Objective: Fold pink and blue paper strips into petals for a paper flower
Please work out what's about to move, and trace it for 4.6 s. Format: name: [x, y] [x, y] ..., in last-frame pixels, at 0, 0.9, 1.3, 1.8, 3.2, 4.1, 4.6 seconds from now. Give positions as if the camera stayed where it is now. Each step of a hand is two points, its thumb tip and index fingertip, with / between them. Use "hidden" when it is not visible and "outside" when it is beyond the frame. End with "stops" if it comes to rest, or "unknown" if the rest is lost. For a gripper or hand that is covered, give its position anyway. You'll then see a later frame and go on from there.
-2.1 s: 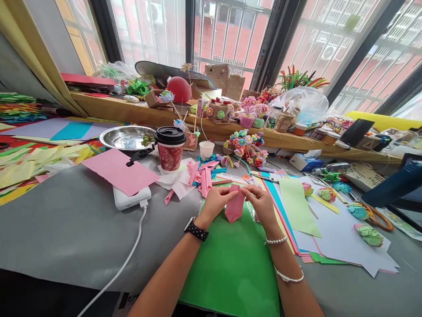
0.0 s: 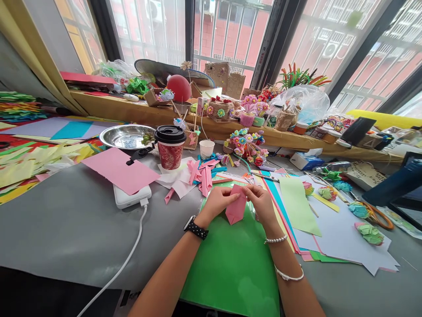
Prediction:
small folded pink paper: [236, 205] [234, 203] [234, 203] [235, 193] [237, 191] [238, 189] [239, 174]
left hand: [241, 195]/[241, 199] [237, 191]/[236, 196] [237, 192]/[233, 200] [234, 193]/[232, 195] [237, 190]/[236, 189] [236, 188]/[237, 185] [238, 186]/[236, 183]
right hand: [243, 188]/[242, 193] [242, 188]/[242, 197] [241, 190]/[243, 200] [240, 192]/[238, 191] [241, 189]/[240, 191] [245, 187]/[245, 190] [252, 183]/[251, 185]

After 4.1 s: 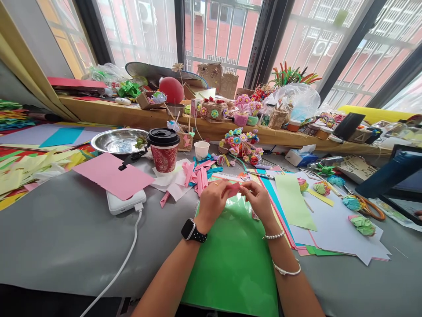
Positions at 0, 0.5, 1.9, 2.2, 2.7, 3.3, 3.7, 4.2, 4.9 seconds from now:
small folded pink paper: [233, 189] [234, 174] [229, 176] [230, 178] [233, 178] [234, 177] [232, 177] [230, 177] [226, 180]
left hand: [231, 188]/[232, 185] [233, 186]/[231, 183] [230, 184]/[230, 184] [229, 185]/[227, 180] [233, 188]/[225, 176] [237, 193]/[229, 179] [235, 192]/[229, 180] [236, 192]/[229, 180] [234, 189]/[225, 180]
right hand: [240, 187]/[240, 189] [246, 182]/[246, 184] [238, 191]/[234, 186] [237, 194]/[231, 189] [237, 190]/[235, 192] [238, 189]/[237, 190] [238, 188]/[238, 182] [238, 189]/[237, 191] [231, 194]/[231, 198]

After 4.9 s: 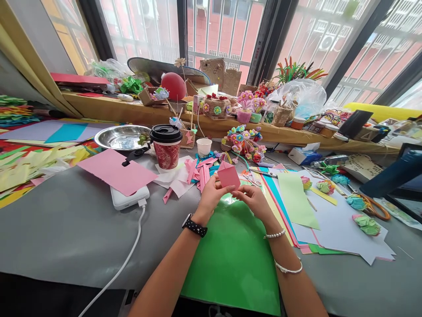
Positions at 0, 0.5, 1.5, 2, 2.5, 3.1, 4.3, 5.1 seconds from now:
small folded pink paper: [229, 177] [229, 176] [227, 176] [229, 179] [235, 185] [233, 189] [233, 189] [235, 191]
left hand: [237, 186]/[227, 177] [237, 186]/[227, 177] [236, 184]/[230, 174] [218, 170]/[218, 168] [230, 182]/[227, 178] [229, 183]/[231, 182] [230, 182]/[230, 184] [232, 185]/[233, 188]
right hand: [234, 191]/[234, 195] [236, 190]/[233, 196] [236, 188]/[236, 190] [239, 188]/[238, 190] [245, 184]/[243, 184] [243, 187]/[240, 182] [243, 189]/[238, 185] [242, 185]/[239, 188]

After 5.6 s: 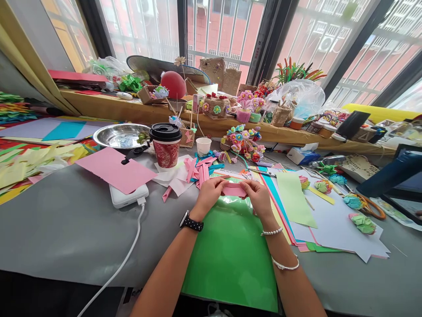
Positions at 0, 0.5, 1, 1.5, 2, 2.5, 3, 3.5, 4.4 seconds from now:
small folded pink paper: [234, 189] [235, 188] [235, 187] [236, 190] [236, 192] [235, 192] [235, 190] [236, 188] [231, 178]

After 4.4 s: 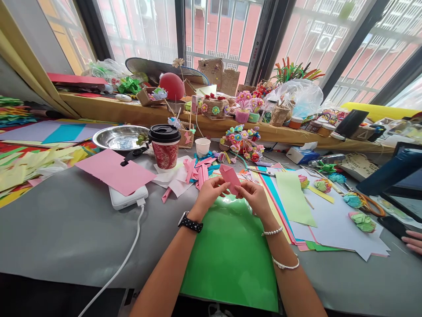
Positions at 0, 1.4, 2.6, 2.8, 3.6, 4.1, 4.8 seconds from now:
small folded pink paper: [230, 179] [233, 186] stops
right hand: [236, 187]/[235, 190] [242, 185]/[237, 181] [239, 184]/[235, 186] stops

